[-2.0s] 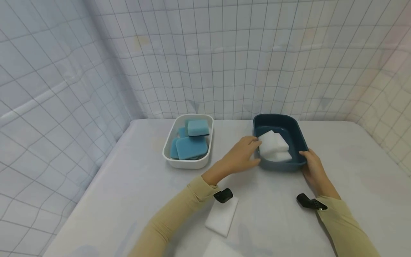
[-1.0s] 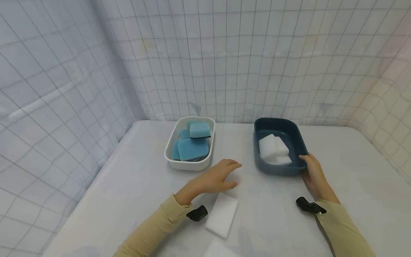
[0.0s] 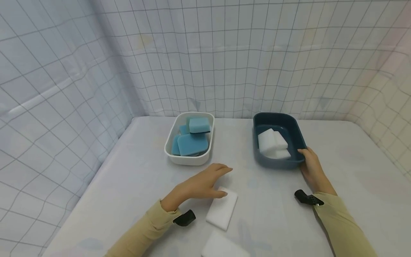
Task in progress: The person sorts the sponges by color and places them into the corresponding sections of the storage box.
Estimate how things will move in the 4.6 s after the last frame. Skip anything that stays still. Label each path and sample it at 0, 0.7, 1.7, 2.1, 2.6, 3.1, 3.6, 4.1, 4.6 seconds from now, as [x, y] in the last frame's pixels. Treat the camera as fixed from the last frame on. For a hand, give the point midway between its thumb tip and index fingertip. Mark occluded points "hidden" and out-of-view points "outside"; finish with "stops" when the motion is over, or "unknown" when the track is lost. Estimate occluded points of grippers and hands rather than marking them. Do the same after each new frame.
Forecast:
white rectangular sponge: [222, 208] [222, 208] [222, 207] [227, 196] [237, 185] [241, 180] [247, 176] [254, 171] [260, 162]
left hand: [223, 182] [220, 200] [216, 204] [221, 194] [231, 183] [235, 178] [241, 175] [247, 170] [252, 162]

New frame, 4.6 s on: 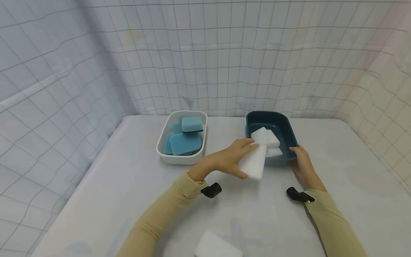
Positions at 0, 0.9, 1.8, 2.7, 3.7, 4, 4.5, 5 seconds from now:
white rectangular sponge: [253, 161] [265, 146] [273, 140] [274, 142] stops
left hand: [246, 160] [255, 148] [258, 146] [262, 145] [250, 155] [247, 159] [241, 164] [234, 171]

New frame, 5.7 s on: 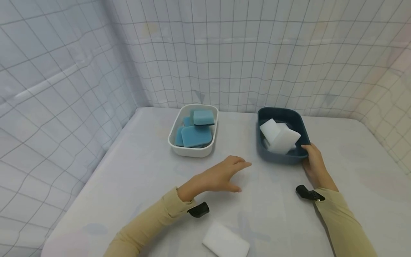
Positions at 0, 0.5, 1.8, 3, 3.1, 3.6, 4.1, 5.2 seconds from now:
white rectangular sponge: [226, 241] [226, 241] [226, 241] [227, 243] [227, 243] [236, 220] [244, 195] [249, 175]
left hand: [239, 177] [235, 186] [224, 223] [217, 243] [217, 241] [223, 215] [232, 191] [236, 172]

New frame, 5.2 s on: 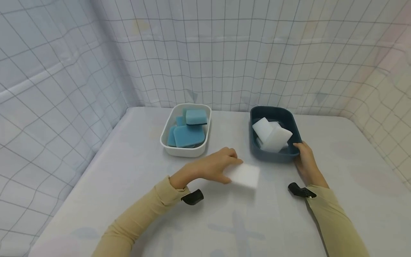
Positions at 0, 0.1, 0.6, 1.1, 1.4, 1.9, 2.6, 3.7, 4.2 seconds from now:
white rectangular sponge: [243, 174] [243, 172] [251, 158] [263, 150] [271, 145] [276, 141] stops
left hand: [230, 172] [230, 170] [238, 157] [250, 148] [257, 144] [264, 141] [263, 137] [235, 153] [230, 160]
right hand: [287, 139] [287, 139] [287, 140] [288, 139] [289, 138] [290, 136] [292, 136] [294, 136] [313, 141]

